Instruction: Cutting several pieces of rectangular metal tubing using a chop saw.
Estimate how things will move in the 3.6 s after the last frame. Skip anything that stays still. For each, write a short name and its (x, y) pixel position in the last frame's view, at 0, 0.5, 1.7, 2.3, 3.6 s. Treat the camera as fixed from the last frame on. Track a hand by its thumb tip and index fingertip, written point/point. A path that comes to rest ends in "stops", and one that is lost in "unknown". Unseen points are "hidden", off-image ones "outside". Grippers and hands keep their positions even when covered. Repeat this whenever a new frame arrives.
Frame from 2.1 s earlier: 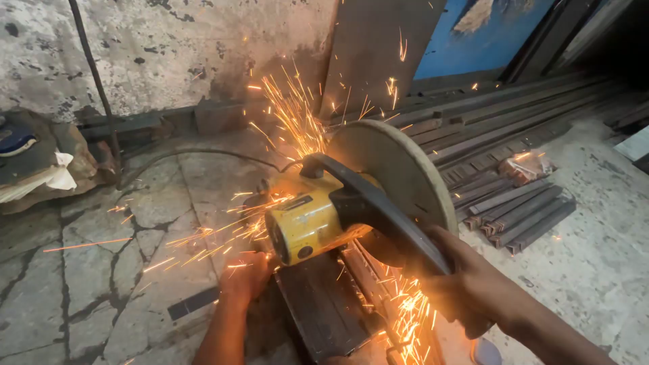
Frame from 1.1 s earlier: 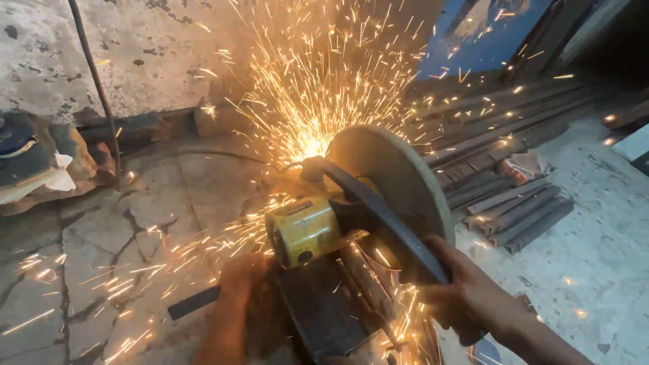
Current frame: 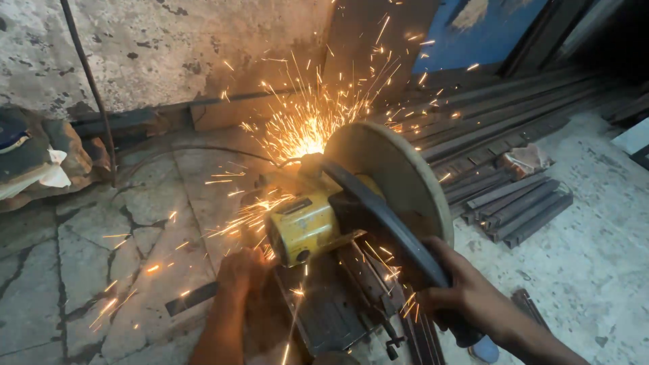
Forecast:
yellow chop saw with black handle: (348, 208) (345, 208) (347, 131) (341, 111) hidden
dark gray metal bar: (253, 272) (250, 272) (252, 259) (248, 220) (263, 254)
left hand: (274, 256)/(258, 260) (259, 261)/(255, 260) (274, 244)/(251, 257) (222, 261)/(223, 263) (276, 236)/(279, 238)
right hand: (419, 294)/(409, 250) (416, 298)/(407, 254) (361, 51)/(387, 34) outside unknown

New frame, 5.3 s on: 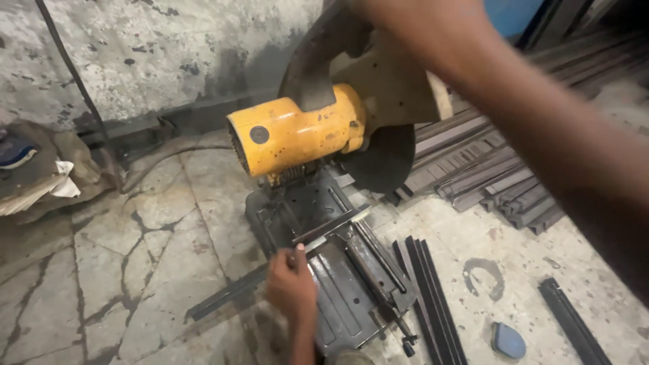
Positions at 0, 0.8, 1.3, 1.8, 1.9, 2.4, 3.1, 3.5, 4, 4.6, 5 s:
yellow chop saw with black handle: (340, 114) (354, 108) (354, 108) (365, 108) (363, 118) (382, 175) (376, 189) (371, 188) (368, 191) (368, 181) (369, 190)
dark gray metal bar: (284, 263) (287, 266) (284, 271) (291, 268) (282, 276) (284, 274) (282, 278) (281, 274) (280, 274) (282, 267) (283, 268)
left hand: (301, 246)/(293, 258) (285, 268)/(278, 265) (293, 268)/(278, 263) (293, 266)/(285, 265) (296, 264)/(284, 266) (290, 273)/(284, 276) (290, 270)/(283, 273) (293, 270)/(285, 274) (289, 272)/(283, 274) (286, 269)/(282, 272) (283, 269)/(280, 271)
right hand: (359, 8)/(362, 16) (420, 355)/(427, 339) (392, 338)/(403, 323) (341, 29)/(379, 20) (371, 38)/(411, 27) (477, 241)/(444, 209) (468, 258)/(451, 209) (460, 260)/(446, 214) (451, 263)/(438, 220) (453, 249)/(441, 217) (449, 258)/(448, 207)

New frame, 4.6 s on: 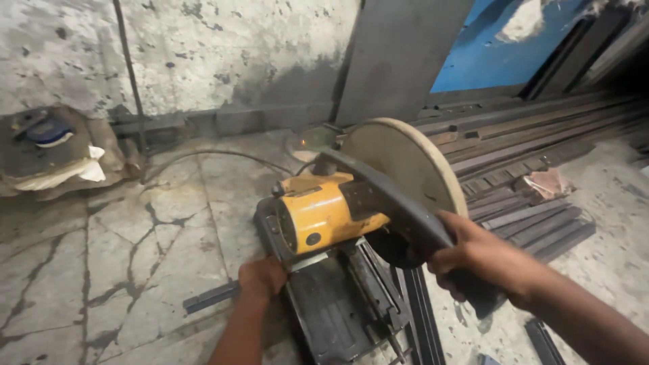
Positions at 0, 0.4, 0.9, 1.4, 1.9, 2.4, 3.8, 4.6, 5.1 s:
yellow chop saw with black handle: (365, 201) (365, 209) (368, 203) (363, 214) (362, 217) (359, 217) (359, 221) stops
left hand: (279, 270)/(275, 273) (277, 270)/(274, 272) (277, 275)/(262, 284) (269, 275)/(251, 277) (270, 274)/(256, 277) (264, 269)/(260, 274) (262, 265)/(262, 269) (266, 266)/(263, 268) (268, 266)/(261, 271)
right hand: (426, 265)/(422, 239) (423, 274)/(429, 232) (433, 263)/(422, 229) (431, 281)/(427, 240) (420, 281)/(421, 248) (415, 283)/(419, 248) (416, 294)/(411, 259) (412, 296)/(420, 252) (413, 302)/(416, 260)

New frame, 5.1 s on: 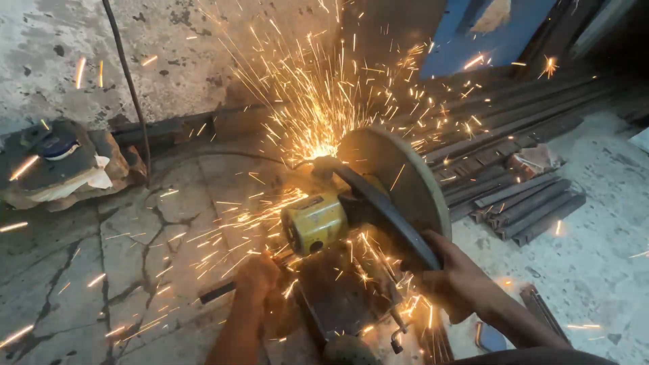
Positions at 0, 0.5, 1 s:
yellow chop saw with black handle: (358, 210) (359, 209) (365, 162)
right hand: (414, 277)/(414, 238) (413, 274)/(417, 237) (458, 274)/(441, 249)

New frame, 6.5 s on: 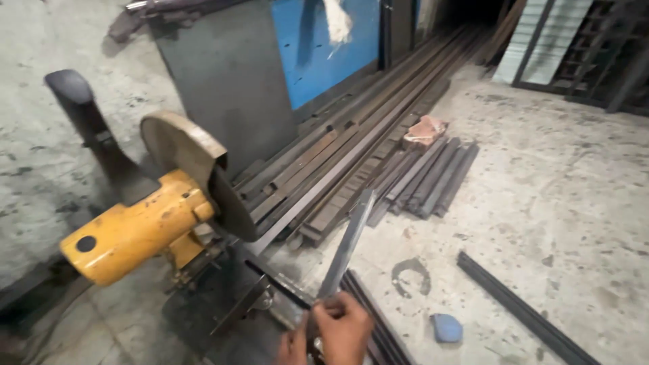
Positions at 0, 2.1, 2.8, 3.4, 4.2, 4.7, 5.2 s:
yellow chop saw with black handle: (174, 198) hidden (199, 262) (202, 265) (206, 265) (203, 266) (210, 267)
dark gray metal bar: (330, 284) outside stops
left hand: (297, 343)/(294, 318) (196, 362)/outside (198, 360)/(191, 364) stops

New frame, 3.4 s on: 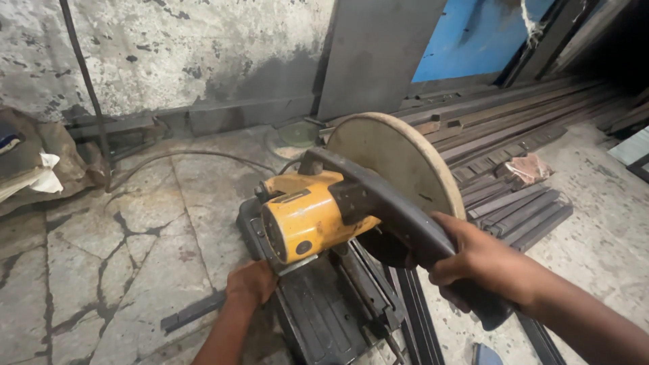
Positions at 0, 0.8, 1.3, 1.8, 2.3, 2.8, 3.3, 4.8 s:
yellow chop saw with black handle: (354, 203) (352, 204) (352, 204) (353, 207) (351, 213) (347, 221) (347, 225) (366, 133)
dark gray metal bar: (261, 279) (260, 279) (261, 278) (261, 279) (259, 278) (254, 283) (253, 285) (359, 283)
left hand: (276, 275)/(266, 275) (277, 273)/(268, 275) (276, 275)/(266, 273) (273, 275)/(264, 274) (273, 274)/(264, 275) (272, 273)/(265, 275) (268, 274)/(261, 275) (346, 295)/(339, 266)
right hand: (431, 278)/(419, 231) (434, 282)/(423, 228) (436, 283)/(421, 236) (431, 287)/(426, 237) (422, 294)/(421, 237) (416, 313)/(409, 262) (419, 321)/(410, 267) outside/(392, 350)

